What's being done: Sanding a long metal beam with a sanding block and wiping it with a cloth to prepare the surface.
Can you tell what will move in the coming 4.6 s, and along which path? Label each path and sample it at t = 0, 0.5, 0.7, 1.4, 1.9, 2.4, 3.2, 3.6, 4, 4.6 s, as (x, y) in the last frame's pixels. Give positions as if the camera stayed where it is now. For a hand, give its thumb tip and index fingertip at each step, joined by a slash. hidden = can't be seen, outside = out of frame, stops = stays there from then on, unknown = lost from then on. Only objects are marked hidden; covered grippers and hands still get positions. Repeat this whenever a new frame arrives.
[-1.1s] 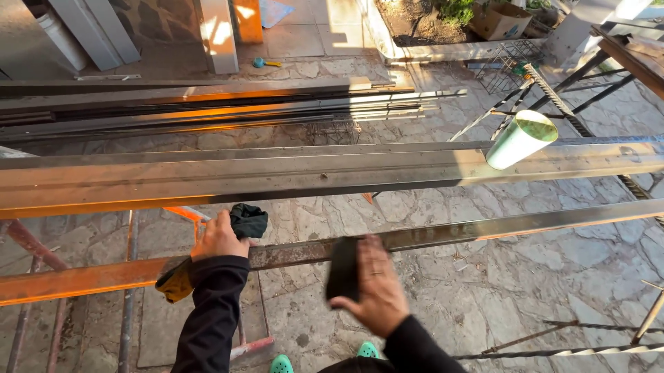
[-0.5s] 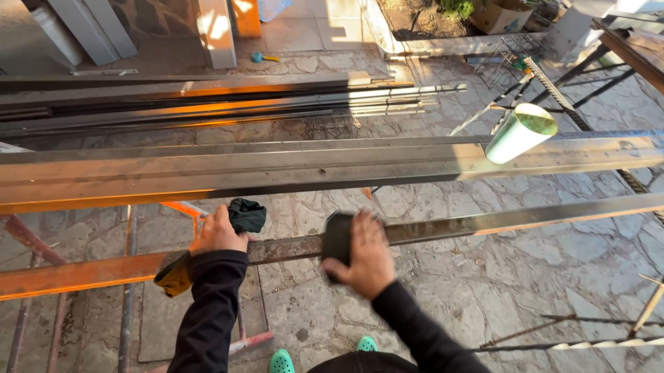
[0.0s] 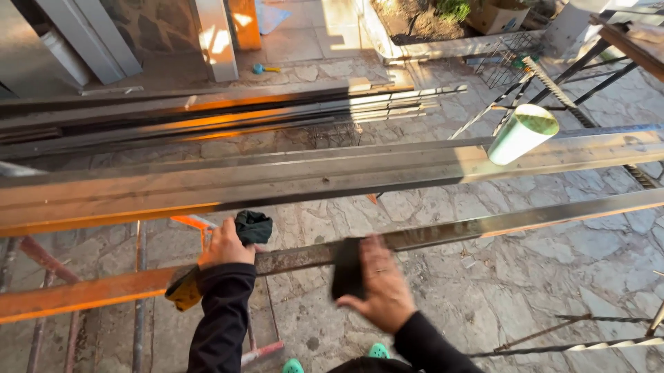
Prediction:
black sanding pad: (350, 269) (345, 252) (331, 283) (319, 279) (357, 253) (357, 245) (381, 260) (396, 260) (418, 257) (411, 228)
left hand: (255, 246)/(233, 224) (251, 245)/(234, 225) (252, 246)/(235, 226) (252, 246)/(234, 224) (252, 248)/(234, 225) (252, 246)/(233, 224) (246, 244)/(229, 222) (247, 245)/(227, 223) (242, 241)/(225, 223) (241, 242)/(225, 224)
right hand: (337, 295)/(367, 236) (326, 276)/(359, 221) (320, 316)/(346, 247) (309, 310)/(337, 242) (338, 279)/(368, 225) (342, 270)/(376, 219) (368, 275)/(403, 225) (381, 275)/(415, 225) (403, 269)/(439, 226) (392, 244)/(428, 207)

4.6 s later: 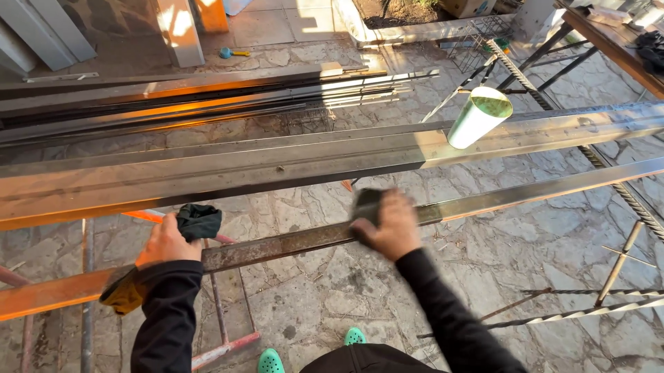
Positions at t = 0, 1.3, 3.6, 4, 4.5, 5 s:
black sanding pad: (368, 216) (305, 259) (295, 243) stops
dark green cloth: (197, 224) (204, 224) hidden (412, 261) (484, 217) (460, 213)
right hand: (352, 232)/(388, 193) (289, 285)/(323, 222) (407, 207)/(331, 201) (466, 261)/(424, 249) (485, 221)/(495, 203) (437, 199)/(441, 185)

